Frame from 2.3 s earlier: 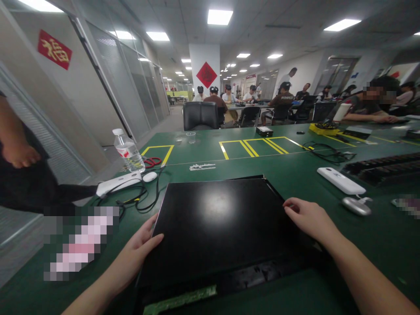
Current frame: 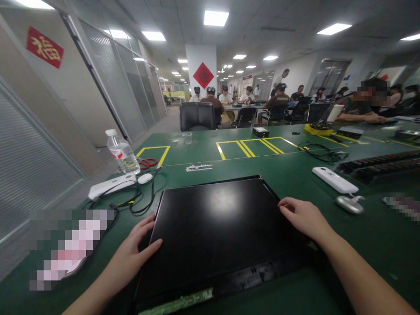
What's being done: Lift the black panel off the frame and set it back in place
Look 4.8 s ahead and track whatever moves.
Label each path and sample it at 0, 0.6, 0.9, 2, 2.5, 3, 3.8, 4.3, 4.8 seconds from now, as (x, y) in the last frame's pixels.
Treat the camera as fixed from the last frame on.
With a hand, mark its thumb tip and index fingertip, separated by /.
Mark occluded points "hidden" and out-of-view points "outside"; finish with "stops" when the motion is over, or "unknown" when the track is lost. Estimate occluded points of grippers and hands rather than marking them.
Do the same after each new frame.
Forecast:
left hand: (164, 237)/(165, 225) (166, 239)/(164, 229) (162, 239)/(162, 228) (155, 292)/(179, 257) (156, 289)/(179, 252) (160, 288)/(181, 261) (155, 241)/(147, 250) (155, 239)/(146, 248) (148, 227)/(145, 227)

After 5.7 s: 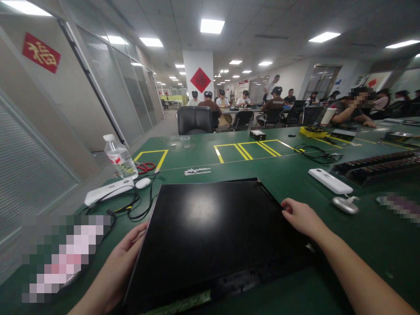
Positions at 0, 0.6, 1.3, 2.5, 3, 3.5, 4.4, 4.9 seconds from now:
flat black panel: (214, 227) (214, 228) (213, 227) (212, 220) (217, 216) (248, 204) (314, 180) (308, 181)
left hand: (159, 236)/(154, 223) (158, 233)/(153, 224) (151, 238)/(153, 217) (156, 243)/(145, 214) unknown
right hand: (285, 211)/(281, 210) (285, 211)/(281, 210) (285, 211)/(281, 210) (282, 198)/(276, 197) (301, 197)/(280, 194) unknown

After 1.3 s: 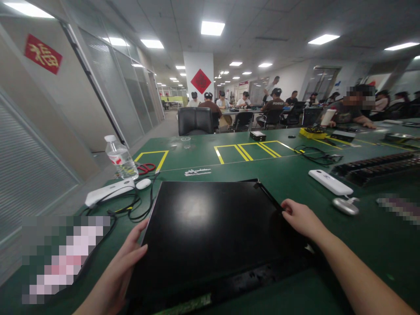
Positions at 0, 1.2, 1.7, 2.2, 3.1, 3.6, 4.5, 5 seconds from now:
flat black panel: (213, 227) (212, 220) (218, 216) (249, 205) (314, 181) (308, 182) (303, 181) hidden
right hand: (286, 212)/(281, 211) (282, 199)/(276, 198) (301, 198)/(281, 195) unknown

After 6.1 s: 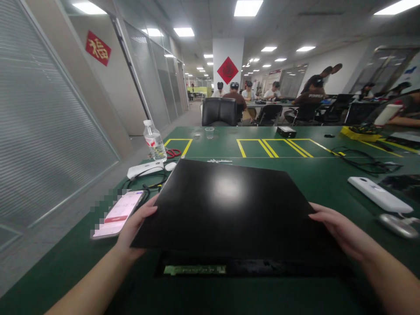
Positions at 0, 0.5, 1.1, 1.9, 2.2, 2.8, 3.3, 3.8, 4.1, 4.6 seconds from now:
flat black panel: (228, 206) (221, 209) (225, 210) (228, 212) (234, 212) (239, 213) stops
right hand: (309, 214)/(294, 200) (308, 209)/(303, 199) (312, 205)/(308, 202) (315, 201)/(312, 203) (317, 201)/(315, 204) (315, 204)/(313, 208) (313, 208)/(313, 213) (311, 209)/(310, 214) stops

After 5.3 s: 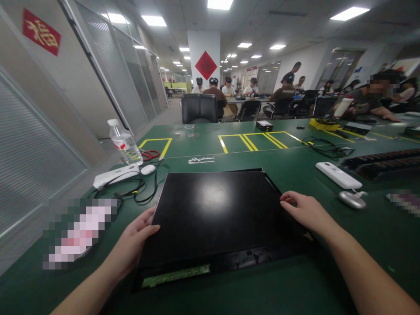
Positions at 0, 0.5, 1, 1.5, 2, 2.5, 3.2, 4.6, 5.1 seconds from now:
left hand: (168, 226)/(165, 204) (164, 216)/(162, 200) (163, 221)/(165, 211) (162, 223)/(166, 213) (163, 224)/(167, 212) (159, 263)/(176, 249) (151, 265)/(170, 262) (156, 228)/(150, 230) (154, 225)/(150, 233)

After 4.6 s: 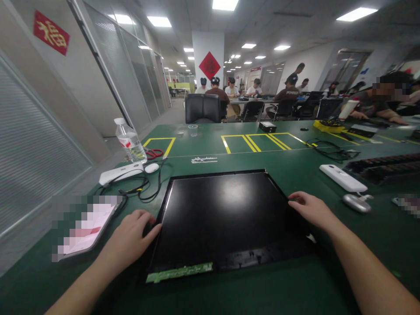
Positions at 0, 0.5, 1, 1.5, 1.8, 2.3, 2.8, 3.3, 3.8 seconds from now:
left hand: (161, 224)/(155, 226) (159, 222)/(155, 230) (163, 214)/(148, 221) (163, 212)/(150, 219) (161, 213)/(156, 212) (169, 218)/(160, 203) (165, 212)/(166, 206) (164, 213)/(167, 204) (164, 212)/(166, 202)

